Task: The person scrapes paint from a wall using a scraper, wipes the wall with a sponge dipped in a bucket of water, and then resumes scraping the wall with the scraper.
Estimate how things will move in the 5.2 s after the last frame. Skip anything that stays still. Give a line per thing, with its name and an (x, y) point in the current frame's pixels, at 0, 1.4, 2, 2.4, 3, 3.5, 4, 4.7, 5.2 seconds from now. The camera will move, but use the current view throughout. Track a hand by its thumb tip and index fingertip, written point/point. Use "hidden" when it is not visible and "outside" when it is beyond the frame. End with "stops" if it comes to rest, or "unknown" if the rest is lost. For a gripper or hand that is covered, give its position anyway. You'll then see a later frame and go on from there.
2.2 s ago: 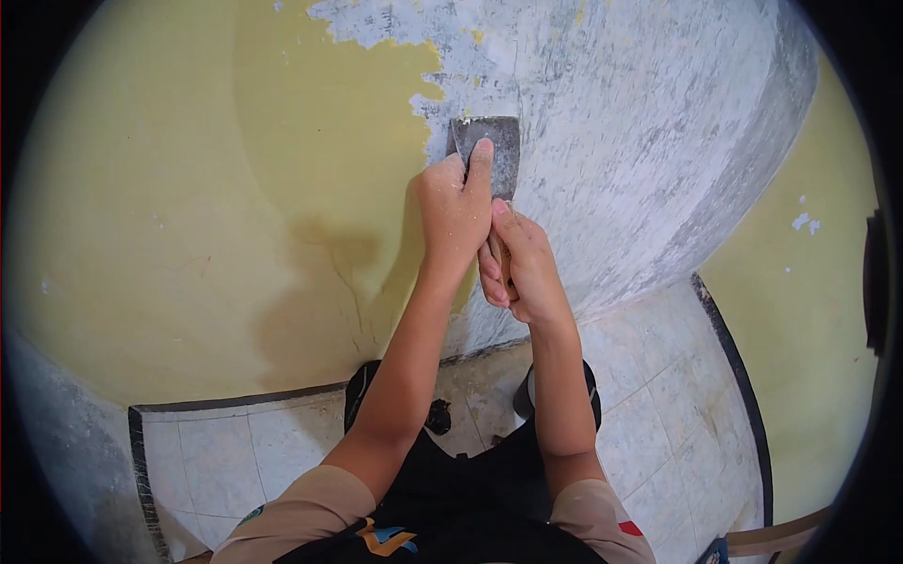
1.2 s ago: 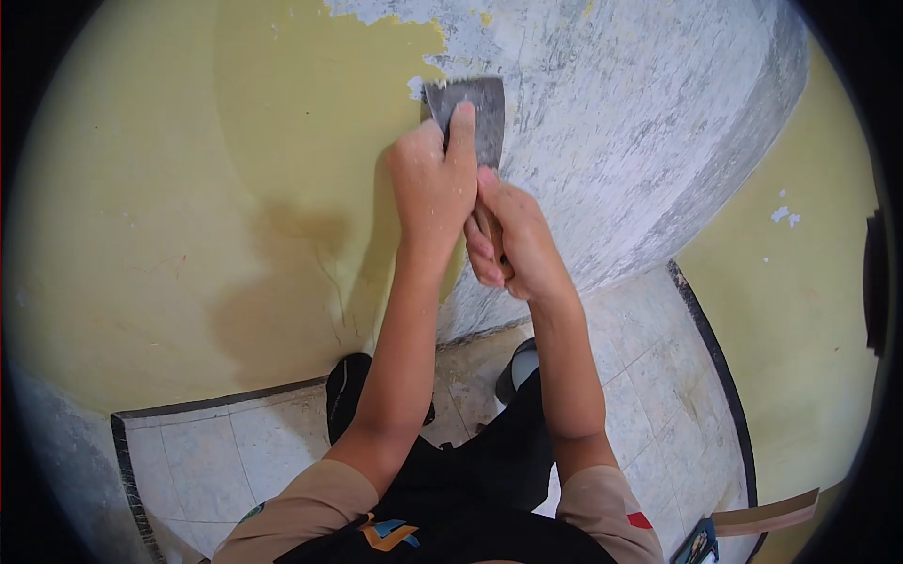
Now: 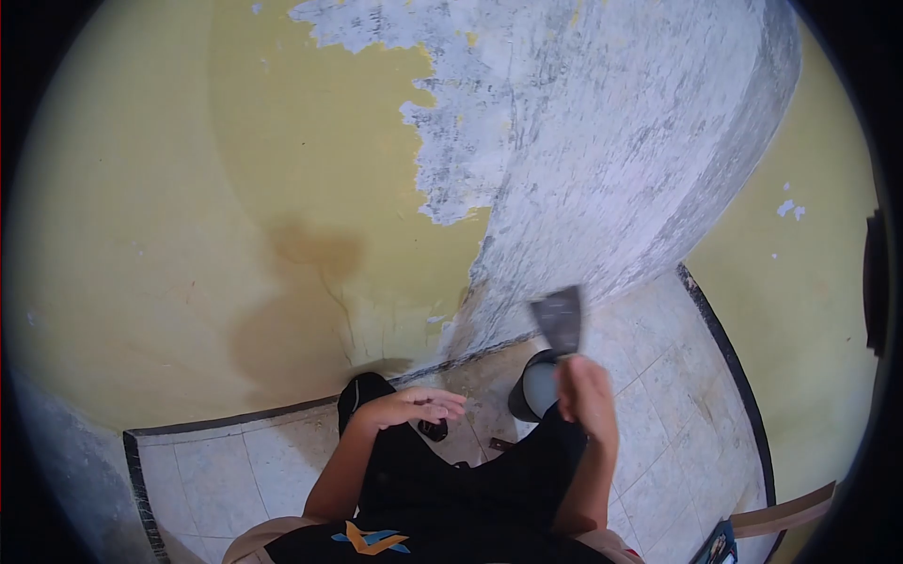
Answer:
metal paint scraper with wooden handle: (564, 344) (494, 311) (508, 334) (503, 336) (488, 309) (499, 296) (490, 298) (470, 305) (470, 300)
left hand: (445, 407)/(462, 396) (455, 348)/(467, 349) (491, 321)/(495, 319) (510, 323)/(512, 326) (490, 286)/(501, 299) (497, 269)/(504, 286) (482, 270)/(491, 286) (463, 279)/(470, 297) (464, 267)/(474, 289)
right hand: (578, 354)/(556, 373) (510, 316)/(486, 329) (517, 348)/(500, 352) (518, 348)/(502, 362) (503, 320)/(487, 343) (514, 308)/(499, 334) (498, 311)/(490, 330) (475, 314)/(468, 334) (472, 308)/(466, 329)

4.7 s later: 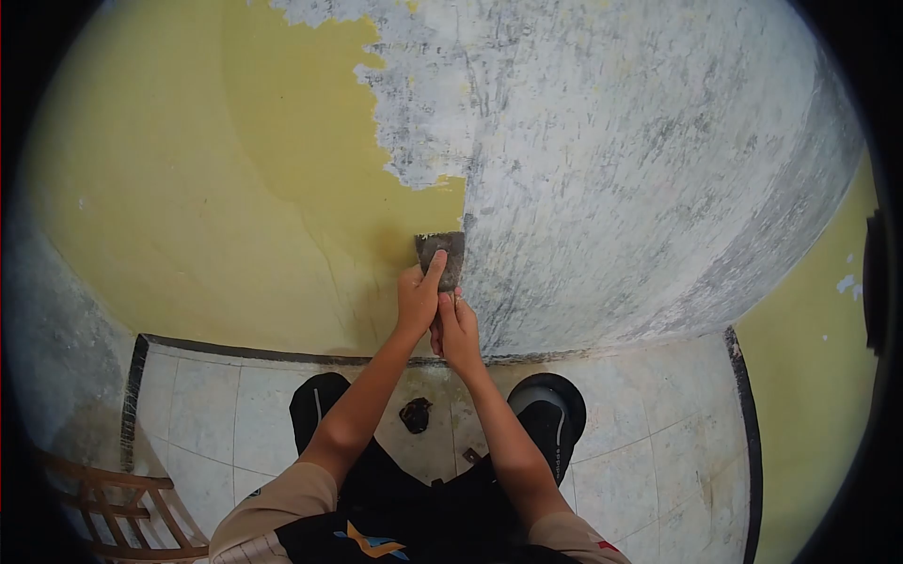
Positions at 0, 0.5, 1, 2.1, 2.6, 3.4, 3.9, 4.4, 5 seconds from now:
metal paint scraper with wooden handle: (443, 285) (439, 277) (441, 276) (444, 277) (443, 276) (444, 266) (441, 274) (444, 255) (442, 255)
left hand: (440, 255)/(446, 278) (438, 241)/(446, 268) (440, 235)/(447, 257) (442, 234)/(451, 250) (443, 234)/(448, 244) (444, 219)/(452, 243) (442, 233)/(450, 252) (444, 212)/(452, 228) (441, 211)/(450, 232)
right hand: (445, 295)/(434, 315) (441, 287)/(429, 307) (442, 286)/(430, 308) (448, 285)/(438, 311) (444, 285)/(437, 307) (448, 271)/(431, 292) (444, 283)/(435, 305) (449, 263)/(437, 290) (447, 262)/(434, 291)

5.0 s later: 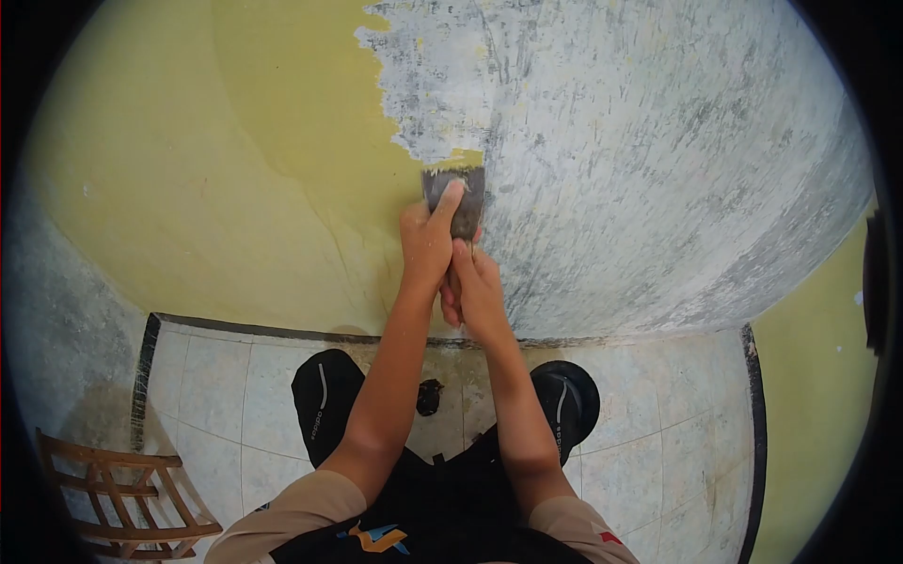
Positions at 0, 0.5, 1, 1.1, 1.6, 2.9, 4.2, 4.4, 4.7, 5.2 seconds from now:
metal paint scraper with wooden handle: (456, 235) (452, 238) (452, 229) (449, 231) (447, 248) (446, 238) (407, 287) (393, 307) (401, 310) (421, 305)
left hand: (456, 187)/(465, 211) (455, 188)/(461, 210) (454, 181)/(461, 199) (453, 182)/(459, 201) (452, 190)/(458, 217) (449, 184)/(457, 211) (397, 254)/(413, 265) (383, 276)/(397, 287) (394, 281)/(406, 294) (427, 321)/(433, 320)
right hand: (461, 244)/(446, 274) (459, 243)/(441, 276) (458, 237)/(443, 271) (456, 239)/(440, 274) (453, 249)/(437, 283) (453, 239)/(436, 271) (414, 294)/(413, 317) (400, 311)/(399, 336) (412, 315)/(402, 342) (436, 308)/(432, 311)

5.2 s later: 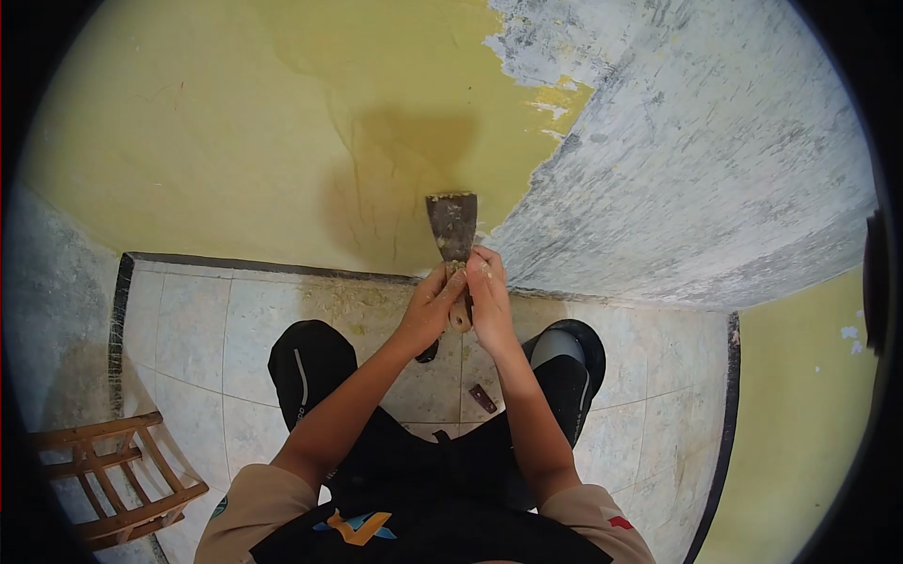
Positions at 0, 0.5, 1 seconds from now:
metal paint scraper with wooden handle: (454, 254) (487, 278) (516, 230)
left hand: (462, 274)/(465, 272) (487, 295)/(488, 306) (508, 237)/(511, 278)
right hand: (476, 261)/(465, 262) (506, 250)/(492, 261) (540, 181)/(524, 201)

